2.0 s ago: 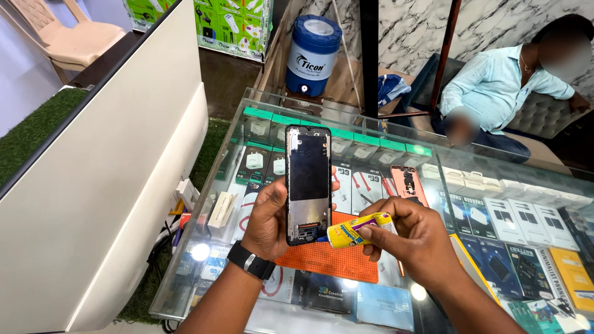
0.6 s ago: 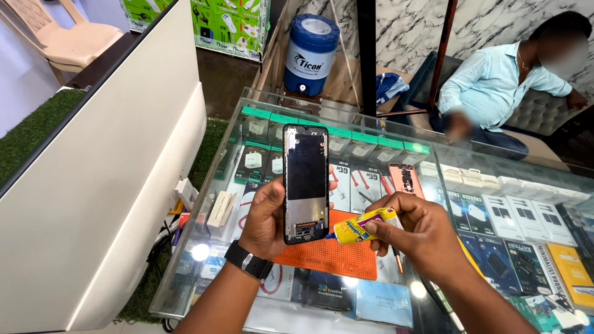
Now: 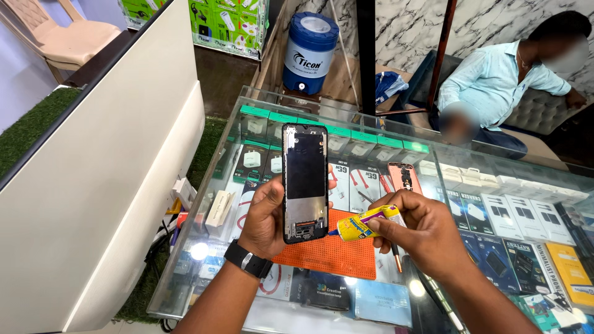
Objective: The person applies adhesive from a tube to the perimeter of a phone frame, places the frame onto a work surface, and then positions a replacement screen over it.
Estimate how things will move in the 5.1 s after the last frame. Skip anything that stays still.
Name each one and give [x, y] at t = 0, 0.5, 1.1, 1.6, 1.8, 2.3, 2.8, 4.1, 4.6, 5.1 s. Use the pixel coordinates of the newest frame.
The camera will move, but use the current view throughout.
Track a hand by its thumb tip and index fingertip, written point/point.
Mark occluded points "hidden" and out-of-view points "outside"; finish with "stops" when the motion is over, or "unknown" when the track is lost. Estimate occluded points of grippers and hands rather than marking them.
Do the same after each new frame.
black phone frame: [305, 183] [305, 183] [306, 185] [305, 187] [303, 193] [330, 235] [340, 253] [341, 255] stops
yellow adhesive tube: [365, 224] [366, 222] [366, 222] [373, 210] [500, 161] [411, 218] [394, 224] [397, 222] [401, 223] [403, 221]
left hand: [277, 183]/[316, 168] [278, 183]/[315, 167] [279, 183]/[313, 171] [279, 183]/[312, 176] [278, 192]/[311, 182] [315, 260]/[335, 216] [320, 272]/[339, 237] [320, 276]/[339, 239] [323, 278]/[345, 236] [324, 275]/[348, 233]
right hand: [374, 223]/[374, 218] [376, 221]/[376, 217] [376, 222]/[376, 217] [385, 212]/[384, 208] [509, 175]/[507, 176] [424, 229]/[426, 233] [404, 237]/[414, 237] [407, 234]/[414, 228] [412, 234]/[418, 230] [415, 231]/[418, 226]

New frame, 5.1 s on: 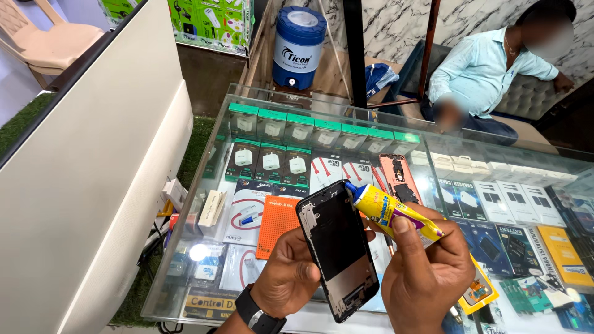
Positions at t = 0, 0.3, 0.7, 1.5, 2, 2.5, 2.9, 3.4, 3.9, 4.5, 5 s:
black phone frame: [337, 249] [337, 248] [334, 224] [329, 200] [329, 199] [329, 199] [327, 200] [324, 200] [319, 198] [316, 195] [313, 193]
yellow adhesive tube: [394, 212] [395, 211] [387, 190] [371, 169] [369, 170] [367, 174] [364, 176] [361, 180] [358, 184] [357, 186] [355, 189]
left hand: [317, 270]/[340, 227] [316, 272]/[340, 230] [313, 247]/[337, 210] [318, 221]/[334, 182] [326, 224]/[332, 182] [328, 224]/[333, 185] [327, 225]/[329, 186] [322, 223]/[324, 188] [318, 220]/[319, 189] [315, 217]/[317, 186] [309, 215]/[313, 182]
right hand: [406, 222]/[410, 217] [405, 222]/[410, 216] [395, 200]/[404, 202] [377, 179]/[389, 184] [376, 180]/[388, 187] [373, 183]/[382, 189] [368, 186]/[380, 192] [368, 190]/[377, 196] [365, 192]/[374, 200] [363, 196]/[374, 206] [363, 198]/[374, 207]

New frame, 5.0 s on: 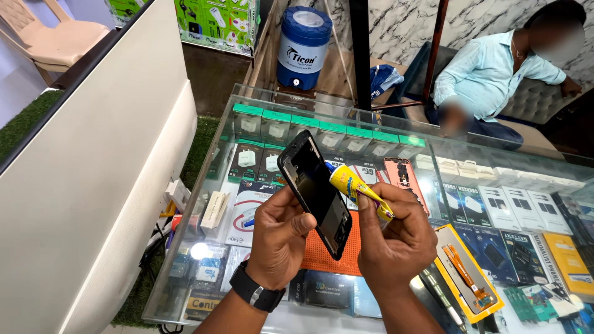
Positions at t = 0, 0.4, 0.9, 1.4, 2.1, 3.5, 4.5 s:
black phone frame: [316, 193] [313, 191] [308, 189] [308, 188] [304, 185] [297, 180] [289, 175]
yellow adhesive tube: [358, 190] [357, 193] [357, 196] [357, 194] [356, 197] [357, 203] [355, 206]
left hand: [312, 215]/[316, 183] [310, 214]/[313, 180] [304, 213]/[308, 176] [306, 211]/[309, 174] [303, 208]/[305, 175] [298, 205]/[299, 164] [291, 201]/[290, 156]
right hand: [366, 199]/[377, 208] [365, 202]/[374, 208] [362, 204]/[373, 214] [364, 203]/[373, 211] [362, 205]/[373, 214] [363, 212]/[375, 221] [362, 216]/[373, 225]

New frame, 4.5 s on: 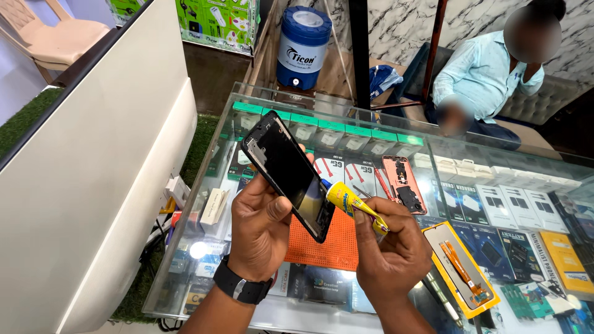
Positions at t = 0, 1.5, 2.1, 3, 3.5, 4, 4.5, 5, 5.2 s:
black phone frame: [289, 173] [282, 170] [279, 168] [278, 168] [272, 169] [262, 179] [276, 188] [266, 191] [293, 214]
yellow adhesive tube: [355, 205] [357, 211] [357, 214] [359, 216] [419, 213] [411, 261] [406, 291] [458, 269] [409, 276]
left hand: [291, 199]/[290, 154] [285, 195]/[283, 150] [280, 193]/[279, 149] [279, 194]/[278, 147] [269, 196]/[271, 149] [248, 203]/[265, 159] [259, 201]/[278, 166] [249, 201]/[269, 176] [272, 206]/[290, 203]
right hand: [361, 214]/[372, 224] [363, 221]/[374, 225] [362, 223]/[373, 228] [366, 226]/[377, 232] [429, 226]/[437, 226] unknown

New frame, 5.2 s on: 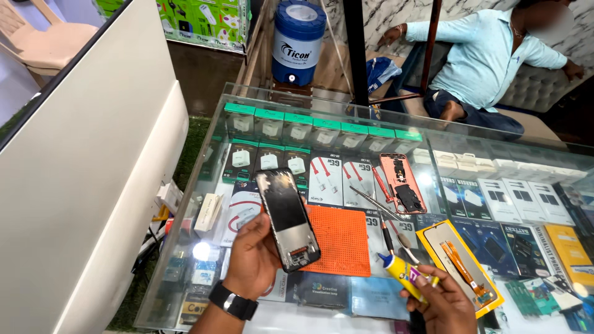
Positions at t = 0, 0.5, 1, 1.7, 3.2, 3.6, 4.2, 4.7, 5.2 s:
black phone frame: [288, 219] [303, 231] stops
yellow adhesive tube: [409, 276] [399, 277] [399, 275] [397, 277] [395, 279] [399, 286] [351, 288] [351, 287] [347, 289]
small blue tube cap: hidden [245, 227] [245, 227] [245, 227] [242, 230] [261, 241] [291, 278] [292, 279] [312, 286]
left hand: [265, 213]/[283, 209] [273, 209]/[302, 215] [277, 199]/[304, 210] [215, 218]/[232, 222] [235, 240]/[234, 226] [252, 247]/[256, 241] [285, 278]/[286, 270] [288, 280]/[287, 274] [308, 286]/[307, 282]
right hand: [422, 281]/[420, 268] [412, 281]/[409, 270] [412, 281]/[409, 269] [411, 283]/[410, 271] [410, 281]/[409, 270] [407, 290]/[408, 273] [369, 291]/[375, 269] [368, 291]/[374, 269] [363, 289]/[367, 270]

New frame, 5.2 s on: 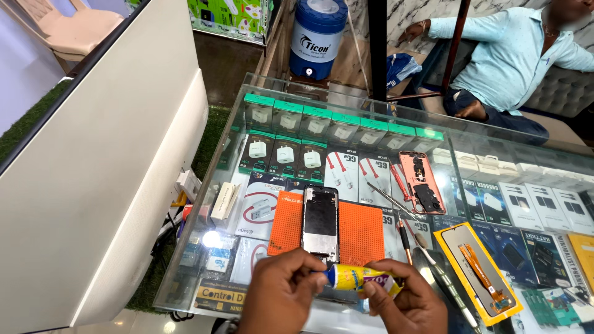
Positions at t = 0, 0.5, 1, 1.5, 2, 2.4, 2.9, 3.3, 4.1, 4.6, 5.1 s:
black phone frame: [321, 225] [321, 225] [321, 225] [321, 225] [321, 225] [321, 225] [321, 225] [321, 225] [324, 218] [327, 218] [333, 211]
yellow adhesive tube: [364, 279] [551, 253] [537, 261] stops
small blue tube cap: [328, 276] [517, 226] [533, 235] stops
replacement screen with orange flex cable: [478, 270] [478, 270] [478, 270] [462, 255] [390, 258] [337, 257] [355, 179] [395, 192] [384, 211] [389, 211] [401, 211]
left hand: [321, 277]/[320, 273] [302, 269]/[300, 234] [280, 261]/[282, 233] [285, 264]/[286, 236] [344, 289]/[348, 264] [328, 257]/[331, 241] [341, 168]/[343, 162] [298, 187]/[298, 178] [293, 214]/[300, 220] [302, 218]/[311, 220] [305, 214]/[321, 212]
right hand: [375, 284]/[379, 265] [546, 258]/[558, 258] [492, 267]/[513, 257] [457, 284]/[494, 252] [389, 299]/[421, 244] [349, 287]/[360, 244] [382, 189]/[341, 177] [419, 205]/[388, 182] [406, 220]/[379, 202] [414, 221]/[381, 202] [433, 225]/[394, 201]

